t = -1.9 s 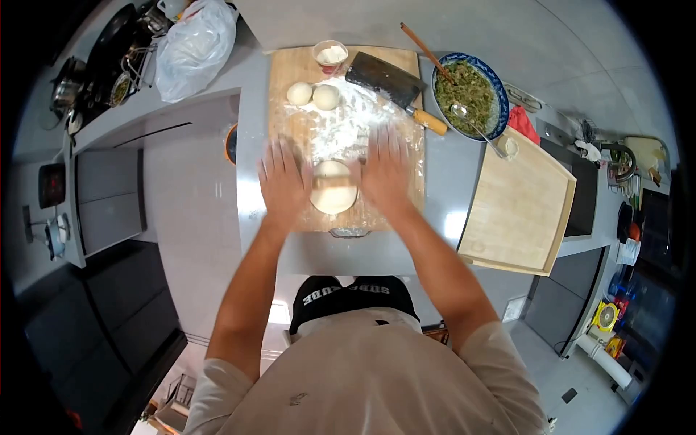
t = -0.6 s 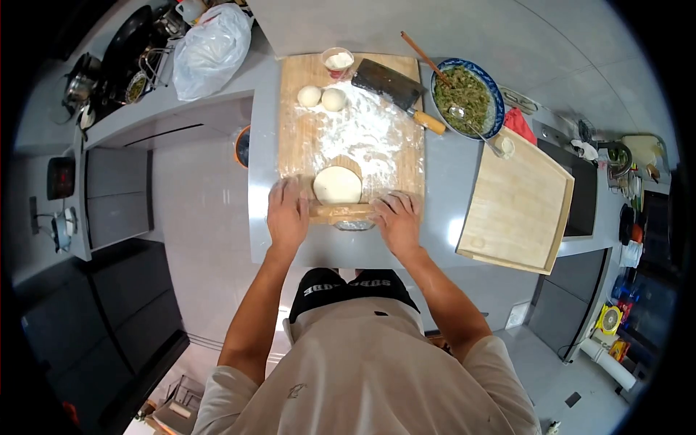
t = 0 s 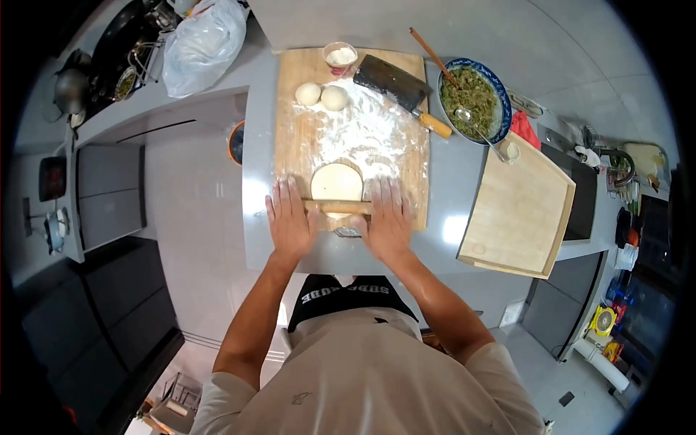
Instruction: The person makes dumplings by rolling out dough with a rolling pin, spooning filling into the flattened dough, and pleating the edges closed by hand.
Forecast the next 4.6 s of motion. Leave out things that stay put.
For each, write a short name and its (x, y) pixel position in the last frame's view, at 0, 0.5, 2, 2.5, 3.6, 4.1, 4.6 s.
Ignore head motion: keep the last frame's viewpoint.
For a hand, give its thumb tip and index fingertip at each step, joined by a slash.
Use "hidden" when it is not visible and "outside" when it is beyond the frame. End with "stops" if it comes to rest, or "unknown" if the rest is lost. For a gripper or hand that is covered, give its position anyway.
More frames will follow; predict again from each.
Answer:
wooden rolling pin: (339, 207) (338, 203) (335, 185) (360, 151) (369, 155) stops
round dough wrapper: (337, 189) (337, 189) (337, 189) (337, 189) (364, 188) (407, 139) (427, 161)
left hand: (316, 202)/(291, 177) (317, 202)/(291, 177) (306, 171)/(287, 148) (319, 182)/(308, 167) (319, 162)/(372, 147) (408, 110)/(436, 97) (435, 138)/(454, 134)
right hand: (357, 209)/(379, 178) (352, 209)/(374, 178) (354, 182)/(370, 150) (387, 173)/(393, 157) (451, 188)/(457, 181) (509, 168)/(524, 164) (511, 128)/(504, 128)

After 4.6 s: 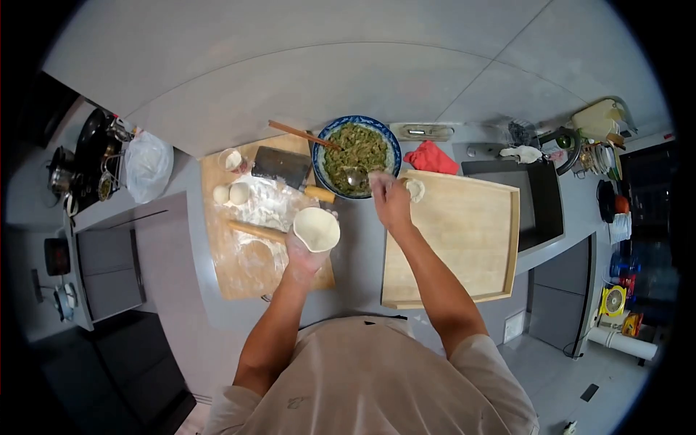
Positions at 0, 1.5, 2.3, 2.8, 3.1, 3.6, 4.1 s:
round dough wrapper: (316, 229) (348, 213) (326, 220) (330, 225) (332, 219) (332, 215) (316, 214)
metal spoon: (375, 181) (371, 202) (352, 224) (369, 200) (360, 190) (364, 193) (348, 218)
left hand: (301, 215)/(316, 206) (329, 196)/(342, 189) (309, 200)/(324, 197) (312, 206)/(327, 202) (315, 201)/(329, 198) (313, 200)/(327, 195) (293, 195)/(311, 190)
right hand: (374, 179)/(373, 179) (384, 205)/(380, 203) (367, 242)/(363, 235) (382, 215)/(380, 209) (366, 197)/(365, 190) (373, 196)/(370, 192) (357, 242)/(355, 231)

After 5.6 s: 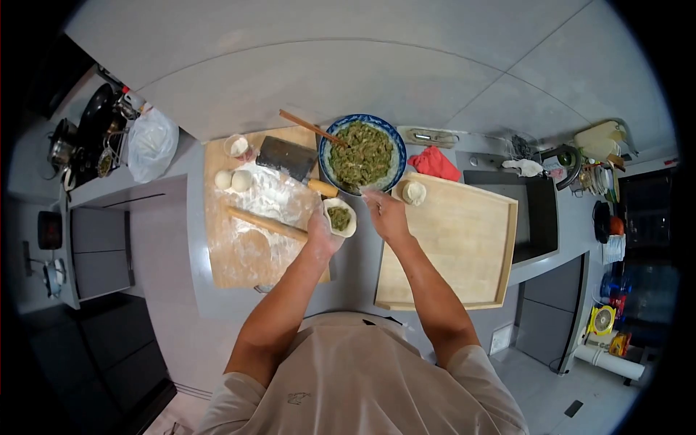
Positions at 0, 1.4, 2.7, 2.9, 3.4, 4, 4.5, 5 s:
round dough wrapper: (339, 217) (326, 218) (213, 306) (208, 304) (220, 304) (237, 302) (233, 305) (235, 308)
metal spoon: (362, 190) (374, 191) (357, 209) stops
left hand: (320, 199)/(335, 197) (304, 197)/(323, 195) (181, 278)/(197, 280) (175, 277)/(191, 280) (194, 285)/(208, 281) (211, 273)/(239, 279) (203, 270)/(246, 278) (218, 277)/(258, 287)
right hand: (368, 199)/(365, 192) (382, 194)/(382, 192) (234, 319)/(239, 308) (228, 317)/(234, 299) (236, 307)/(245, 293) (251, 306)/(257, 293) (249, 305)/(249, 299) (246, 309)/(250, 300)

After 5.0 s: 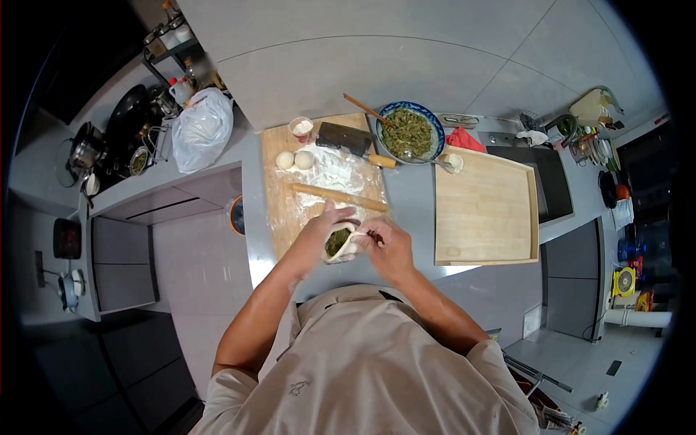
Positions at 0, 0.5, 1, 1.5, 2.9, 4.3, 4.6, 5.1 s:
round dough wrapper: (340, 241) (344, 237) (348, 240) (353, 223) (348, 229) (347, 223) (349, 219) (342, 212)
left hand: (333, 203)/(359, 223) (333, 218)/(347, 217) (348, 238)/(360, 224) (350, 222)/(355, 209) (348, 221)/(350, 208) (319, 191)/(350, 203) (332, 185)/(357, 199) (321, 186)/(337, 190)
right hand: (353, 240)/(358, 229) (361, 241)/(363, 231) (361, 243)/(363, 231) (368, 228)/(369, 221) (358, 236)/(360, 228) (363, 229)/(360, 218) (360, 227)/(359, 219) (358, 223)/(358, 211)

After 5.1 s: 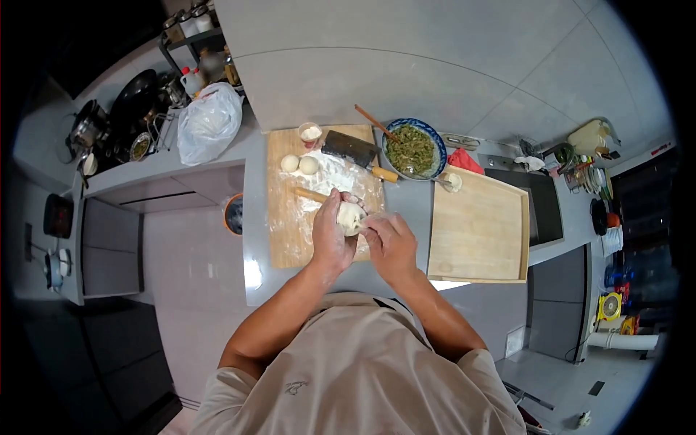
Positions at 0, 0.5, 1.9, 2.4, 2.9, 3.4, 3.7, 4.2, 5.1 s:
round dough wrapper: (350, 219) (357, 222) (347, 207) (351, 210) (356, 215) (361, 219) (348, 211) (350, 212) (293, 224)
left hand: (332, 192)/(347, 197) (352, 194)/(361, 206) (332, 176)/(345, 187) (343, 174)/(354, 184) (345, 175)/(361, 187) (355, 180)/(372, 185) (336, 176)/(354, 183) (337, 179)/(353, 185) (279, 209)/(284, 208)
right hand: (365, 231)/(366, 219) (371, 231)/(372, 223) (368, 224)/(370, 214) (368, 222)/(367, 206) (369, 224)/(368, 212) (374, 225)/(368, 217) (373, 223)/(372, 203) (365, 222)/(360, 209) (354, 215)/(354, 201)

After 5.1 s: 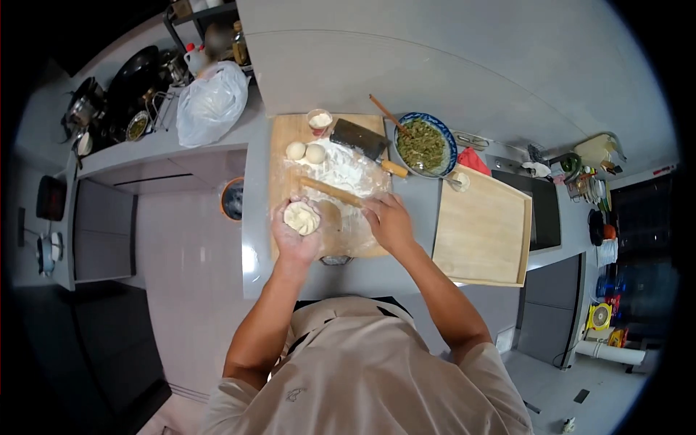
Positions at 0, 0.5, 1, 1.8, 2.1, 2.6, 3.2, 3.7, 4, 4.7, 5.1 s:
round dough wrapper: (301, 217) (322, 203) (315, 200) (329, 240) (331, 239) (328, 216) (332, 217) (339, 217) (338, 217) (340, 204) (344, 199)
left hand: (286, 200)/(292, 200) (308, 187)/(317, 187) (298, 180)/(310, 181) (306, 185)/(340, 200) (314, 189)/(347, 200) (293, 199)/(324, 193) (301, 193)/(324, 191) (313, 192)/(336, 191) (311, 193)/(332, 191) (310, 181)/(339, 166) (311, 176)/(340, 166)
right hand: (365, 211)/(366, 197) (343, 177)/(345, 173) (350, 179)/(347, 170) (347, 232)/(326, 230) (342, 237)/(333, 234) (334, 237)/(344, 223) (353, 242)/(357, 219) (355, 237)/(353, 225) (355, 237)/(359, 224) (364, 229)/(370, 218) (379, 218)/(387, 208)

